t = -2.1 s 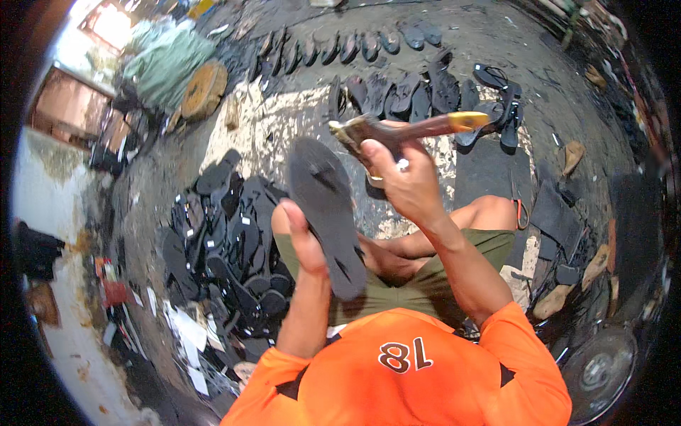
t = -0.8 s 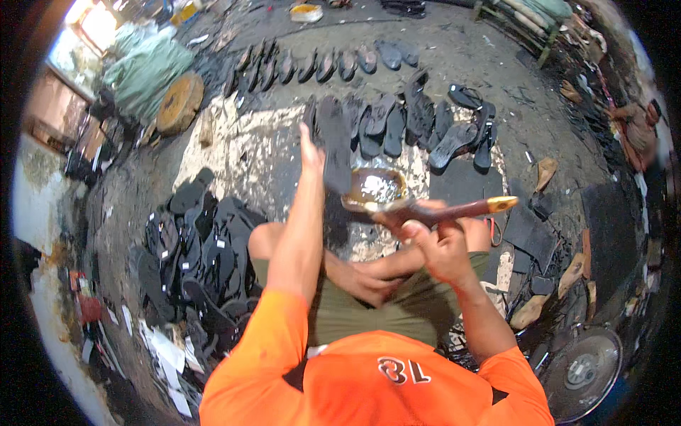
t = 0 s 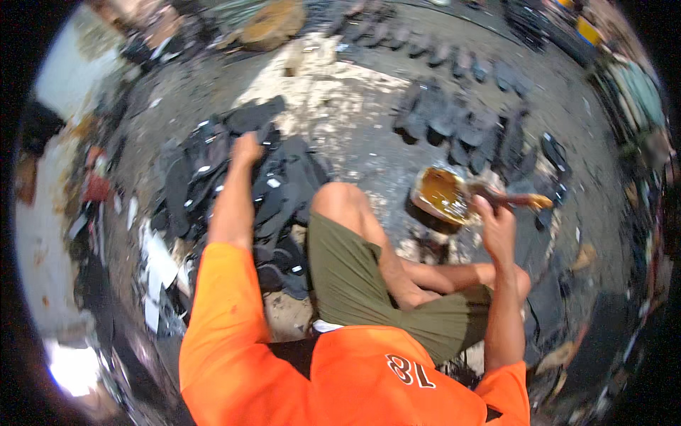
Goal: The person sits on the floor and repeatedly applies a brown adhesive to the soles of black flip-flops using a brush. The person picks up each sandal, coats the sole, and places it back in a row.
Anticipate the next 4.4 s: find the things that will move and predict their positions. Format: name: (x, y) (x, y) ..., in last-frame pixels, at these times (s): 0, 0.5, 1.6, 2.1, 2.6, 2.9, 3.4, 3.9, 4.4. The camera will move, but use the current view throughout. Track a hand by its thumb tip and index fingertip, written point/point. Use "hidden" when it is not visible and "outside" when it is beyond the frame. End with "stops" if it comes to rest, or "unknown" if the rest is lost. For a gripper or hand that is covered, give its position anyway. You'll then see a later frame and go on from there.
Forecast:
wooden-handled glue brush: (500, 198) (482, 183) (454, 197) (433, 221) (464, 246) (431, 237) (434, 257) (551, 285) (535, 230)
black flip-flop: (262, 144) (305, 240) (384, 245) (383, 234) (364, 183) (374, 174) (403, 179) (497, 146) (497, 146)
left hand: (256, 142)/(251, 136) (279, 253)/(273, 220) (344, 219)/(381, 195) (344, 199)/(382, 186) (334, 159)/(368, 144) (339, 148)/(385, 147) (387, 155)/(420, 163) (466, 118)/(463, 130) (258, 202)/(246, 190)
right hand: (481, 199)/(482, 191) (467, 190)/(473, 180) (420, 204)/(437, 181) (405, 225)/(423, 206) (435, 248)/(439, 226) (394, 246)/(409, 225) (414, 267)/(418, 247) (538, 279)/(545, 266) (519, 223)/(517, 217)

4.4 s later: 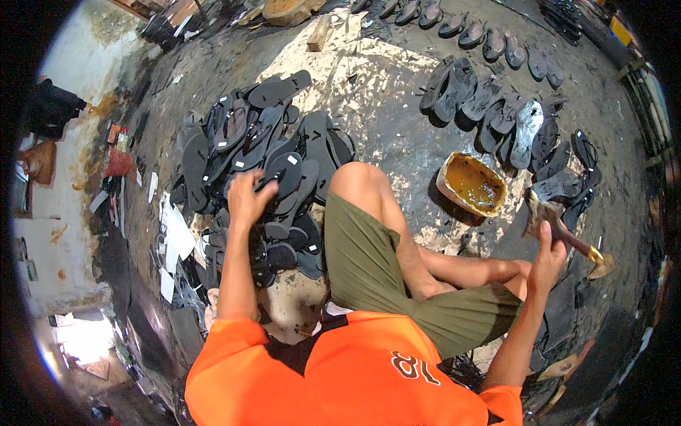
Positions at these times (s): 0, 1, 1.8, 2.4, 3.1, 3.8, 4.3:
wooden-handled glue brush: (561, 231) (520, 204) (455, 224) (478, 183) (490, 211) (492, 212) (581, 317)
black flip-flop: (279, 177) (368, 201) (398, 243) (384, 287) (442, 178) (453, 177) (533, 177)
left hand: (273, 181)/(261, 168) (342, 180)/(361, 163) (346, 201)/(392, 178) (351, 271)/(384, 273) (400, 147)/(437, 146) (404, 142)/(442, 151) (521, 150)/(527, 167)
right hand: (545, 221)/(544, 214) (499, 202)/(498, 185) (409, 241)/(426, 220) (473, 184)/(481, 177) (459, 212)/(471, 198) (459, 226)/(470, 210) (570, 307)/(578, 294)

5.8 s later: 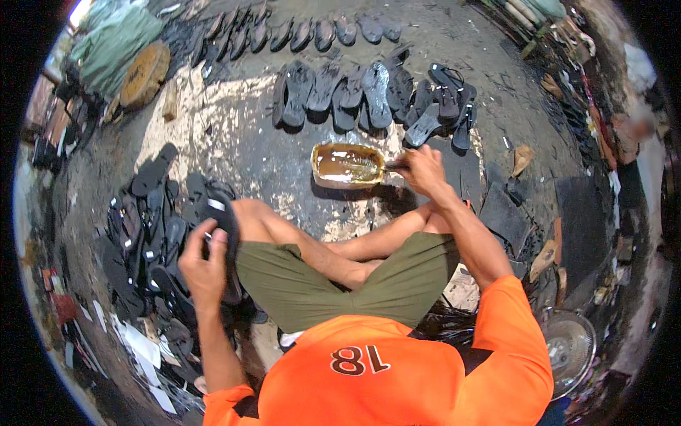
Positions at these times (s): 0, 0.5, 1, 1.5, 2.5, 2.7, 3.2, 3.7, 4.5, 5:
wooden-handled glue brush: (392, 166) (398, 156) (316, 206) (339, 217) (335, 229) (455, 202) (499, 185) (419, 148) (435, 139) (320, 176)
black flip-flop: (221, 240) (237, 238) (265, 241) (232, 202) (273, 174) (346, 176) (387, 123) (418, 86) stops
black flip-flop: hidden hidden hidden hidden hidden hidden hidden (176, 244) (208, 228) (279, 244)
left hand: (216, 242)/(206, 228) (214, 221)/(225, 205) (221, 223)/(249, 197) (186, 191)/(217, 154) (246, 142)/(288, 133) (326, 139)/(349, 144) (301, 110)/(310, 124) (212, 256)/(187, 233) (229, 240)/(198, 210) (219, 237)/(250, 199)
right hand: (400, 161)/(399, 153) (370, 162)/(366, 151) (288, 226)/(291, 199) (306, 233)/(306, 209) (319, 245)/(313, 227) (428, 215)/(430, 196) (480, 183)/(477, 183) (401, 154)/(401, 153) (410, 156)/(418, 147) (292, 203)/(299, 179)

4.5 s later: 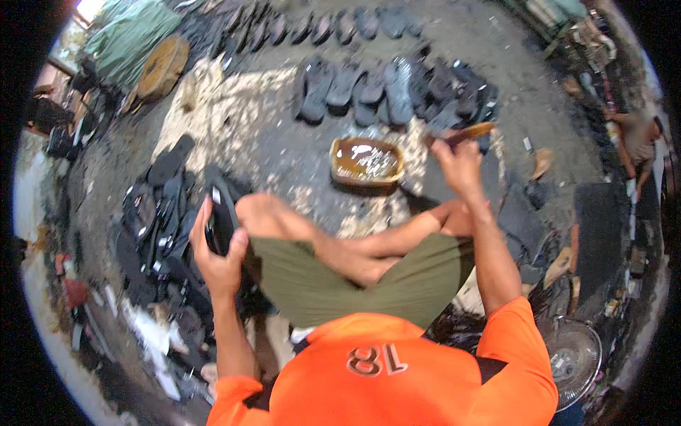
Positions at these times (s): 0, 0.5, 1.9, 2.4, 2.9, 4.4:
wooden-handled glue brush: (458, 136) (337, 170) (423, 156) (369, 196) (352, 184) (400, 130)
black flip-flop: (222, 218) (291, 237) (309, 219) (305, 153) (320, 170) (373, 76)
left hand: (243, 232)/(213, 200) (231, 229)/(264, 191) (281, 223)/(313, 222) (268, 157)/(310, 147) (284, 167)/(318, 159) (198, 218)/(195, 206)
right hand: (432, 153)/(440, 144) (307, 197)/(315, 173) (418, 157)/(424, 152) (347, 207)/(353, 184) (341, 193)/(338, 175) (383, 145)/(389, 136)

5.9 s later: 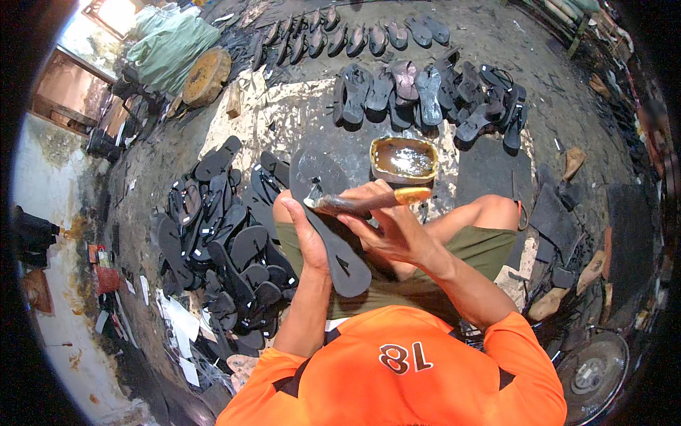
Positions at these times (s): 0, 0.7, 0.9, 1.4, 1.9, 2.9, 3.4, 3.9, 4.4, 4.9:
wooden-handled glue brush: (364, 202) (412, 141) (449, 153) (398, 186) (392, 209) (426, 143) (446, 162) (482, 122) (468, 127) (491, 139)
black flip-flop: (330, 220) (360, 270) (343, 215) (337, 156) (356, 155) (379, 82) stops
black flip-flop: (277, 170) (277, 170) (277, 170) (277, 170) (277, 170) (295, 167) (291, 192) (281, 211) (331, 210) (301, 239)
left hand: (283, 202)/(324, 176) (337, 266)/(362, 264) (320, 215)/(349, 212) (310, 154)/(341, 138) (345, 144)/(373, 145) (276, 184)/(280, 167) (304, 222)/(272, 193) (281, 198)/(268, 178) (323, 197)/(321, 175) (310, 245)/(309, 215)
right hand: (347, 218)/(348, 197) (406, 149)/(413, 140) (442, 159)/(451, 152) (376, 203)/(380, 183) (383, 220)/(379, 199) (416, 154)/(425, 151) (450, 161)/(456, 154) (463, 121)/(462, 112) (441, 128)/(438, 115) (475, 136)/(467, 131)

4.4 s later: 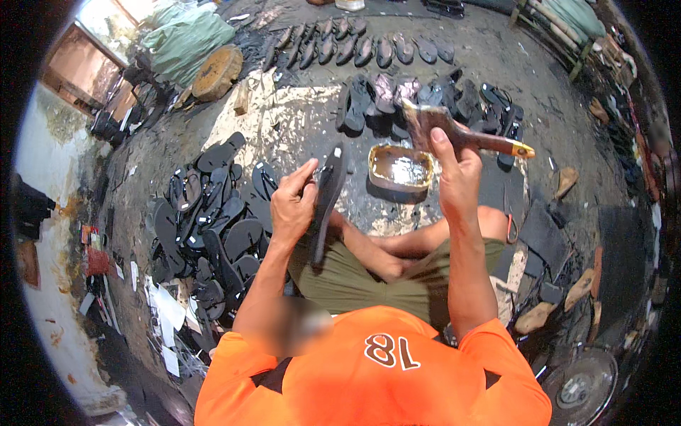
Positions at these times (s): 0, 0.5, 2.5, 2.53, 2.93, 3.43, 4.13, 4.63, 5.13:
wooden-handled glue brush: (460, 135) (481, 148) (411, 161) (405, 169) (404, 173) (517, 176) (405, 166) (472, 130) (378, 186)
black flip-flop: (327, 202) (303, 225) (360, 147) (358, 143) (385, 146) (472, 114) stops
black flip-flop: hidden hidden hidden hidden hidden hidden (254, 163) (276, 191) (338, 211)
left hand: (320, 194)/(319, 174) (303, 238)/(304, 209) (327, 141)/(361, 136) (327, 142)/(361, 137) (361, 138)/(389, 142) (431, 95)/(429, 102) (242, 156)/(240, 150) (273, 182)/(274, 172) (296, 181)/(336, 167)
right hand: (434, 134)/(432, 124) (466, 144)/(459, 141) (383, 176)/(389, 161) (379, 179)/(385, 161) (386, 190)/(386, 171) (499, 175)/(503, 167) (403, 171)/(409, 166) (448, 129)/(451, 124) (351, 205)/(356, 183)

